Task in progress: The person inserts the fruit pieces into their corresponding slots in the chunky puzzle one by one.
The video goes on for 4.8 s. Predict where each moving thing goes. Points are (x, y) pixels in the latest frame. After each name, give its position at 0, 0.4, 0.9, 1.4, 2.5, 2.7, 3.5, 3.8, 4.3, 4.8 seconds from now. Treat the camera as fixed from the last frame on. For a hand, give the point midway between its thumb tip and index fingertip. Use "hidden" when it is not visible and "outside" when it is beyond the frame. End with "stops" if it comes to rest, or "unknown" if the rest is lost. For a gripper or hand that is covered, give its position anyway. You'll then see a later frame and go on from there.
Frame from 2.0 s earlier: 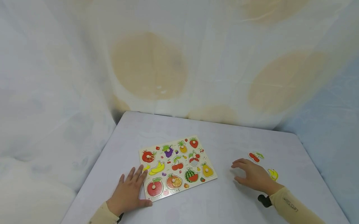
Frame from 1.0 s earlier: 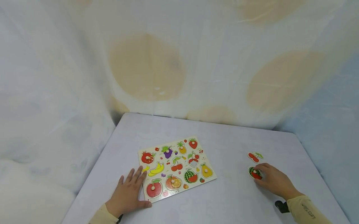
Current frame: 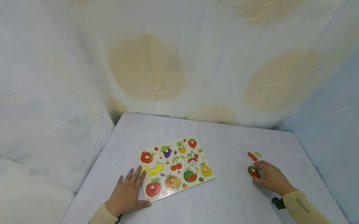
watermelon puzzle piece: (254, 172) (253, 171) (248, 169) (237, 166) (198, 171) (194, 173) (191, 176) stops
right hand: (253, 174) (252, 174) (248, 171) (237, 170) (199, 175) (195, 175) (192, 178) stops

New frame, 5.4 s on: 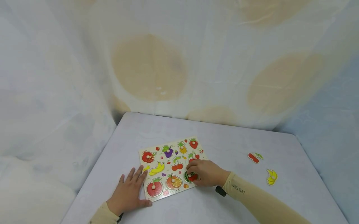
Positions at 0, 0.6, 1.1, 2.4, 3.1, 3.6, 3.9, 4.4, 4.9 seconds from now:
cherry puzzle piece: (255, 157) (255, 157) (255, 157) (255, 158) (255, 157) (249, 156) (239, 155) (213, 158) (187, 161)
right hand: (191, 178) (198, 175) (217, 169) (253, 159) (254, 159) (249, 157) (238, 157) (213, 161) (188, 164)

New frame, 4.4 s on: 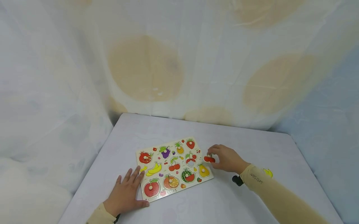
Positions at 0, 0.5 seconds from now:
cherry puzzle piece: (210, 158) (184, 161)
right hand: (209, 161) (185, 164)

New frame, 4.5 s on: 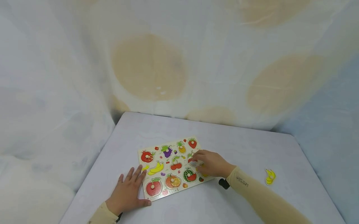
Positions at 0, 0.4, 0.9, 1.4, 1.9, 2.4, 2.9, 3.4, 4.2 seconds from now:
banana puzzle piece: (270, 176) (270, 176) (270, 177) (271, 177) (267, 176) (267, 176) (267, 176) (259, 170) (199, 163)
right hand: (195, 165) (225, 170) (257, 173) (268, 178) (264, 178) (265, 177) (267, 176) (258, 169) (199, 162)

